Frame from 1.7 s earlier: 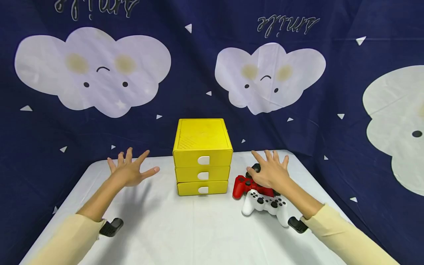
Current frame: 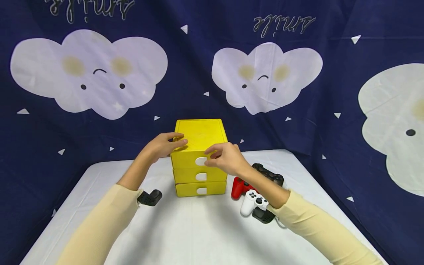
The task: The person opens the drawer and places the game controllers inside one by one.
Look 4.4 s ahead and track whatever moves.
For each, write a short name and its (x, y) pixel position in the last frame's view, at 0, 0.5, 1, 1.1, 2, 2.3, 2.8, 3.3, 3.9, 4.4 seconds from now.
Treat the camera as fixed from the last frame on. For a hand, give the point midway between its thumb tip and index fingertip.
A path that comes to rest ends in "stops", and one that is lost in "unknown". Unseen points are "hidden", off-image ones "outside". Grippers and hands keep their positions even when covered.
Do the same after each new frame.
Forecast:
yellow drawer with white handle: (200, 159) (199, 159) (199, 159) (200, 159) (199, 166) (198, 169) (199, 176) (201, 179) stops
right hand: (205, 160) (202, 161) (204, 160) (204, 160) (205, 170) (206, 175) (208, 186) (209, 195) (213, 193) (241, 170)

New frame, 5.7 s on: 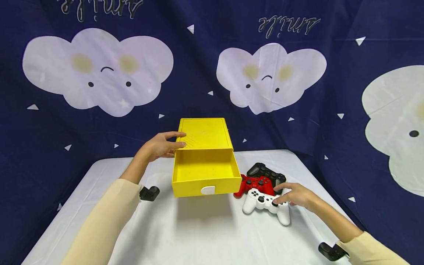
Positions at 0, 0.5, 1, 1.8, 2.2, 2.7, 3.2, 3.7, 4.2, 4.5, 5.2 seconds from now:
white game controller: (267, 202) (267, 202) (268, 202) (270, 194) (273, 175) (271, 157) (259, 143) (238, 142) (213, 151) (209, 155) (205, 162)
right hand: (275, 196) (272, 200) (271, 203) (274, 195) (277, 177) (277, 159) (265, 144) (244, 143) (218, 150) (213, 154) (209, 161)

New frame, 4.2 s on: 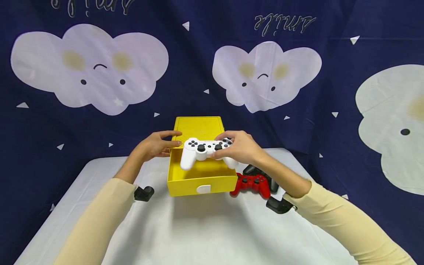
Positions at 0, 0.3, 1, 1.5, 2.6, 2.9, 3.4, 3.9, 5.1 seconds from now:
white game controller: (209, 150) (206, 155) (203, 161) (203, 162) (207, 163) (208, 165) (204, 165) stops
right hand: (214, 149) (209, 153) (205, 160) (204, 160) (207, 164) (211, 160) (222, 163) stops

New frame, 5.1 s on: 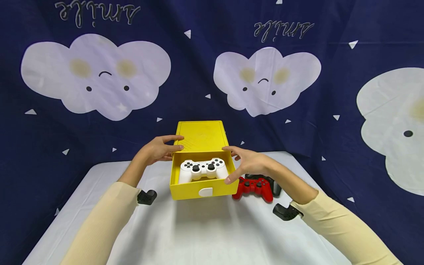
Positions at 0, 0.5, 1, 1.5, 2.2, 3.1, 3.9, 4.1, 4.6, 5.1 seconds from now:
yellow drawer with white handle: (204, 185) (204, 182) (203, 179) (203, 176) (202, 166) (201, 161) stops
right hand: (224, 164) (223, 164) (222, 162) (222, 160) (222, 156) (222, 153) (222, 153) (222, 153) (215, 164) (207, 175)

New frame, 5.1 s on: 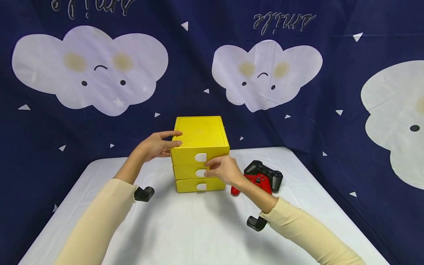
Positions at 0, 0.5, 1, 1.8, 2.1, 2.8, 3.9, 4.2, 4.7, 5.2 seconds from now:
yellow drawer with white handle: (199, 172) (200, 171) (199, 171) (199, 173) (199, 176) (200, 188) (201, 193) stops
right hand: (206, 171) (205, 171) (205, 171) (204, 174) (205, 178) (208, 199) (208, 209) (209, 206) (226, 173) (243, 166)

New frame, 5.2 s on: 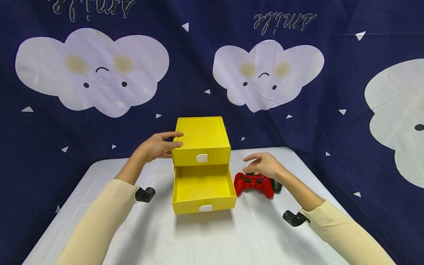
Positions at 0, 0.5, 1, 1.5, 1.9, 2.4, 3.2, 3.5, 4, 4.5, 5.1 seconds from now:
red game controller: (254, 183) (254, 183) (253, 182) (253, 182) (253, 183) (253, 185) (256, 178) (261, 170) (257, 165) (231, 166) (203, 172)
right hand: (244, 166) (256, 172) (259, 178) (257, 180) (257, 183) (257, 185) (262, 179) (267, 170) (263, 165) (238, 167) (211, 172)

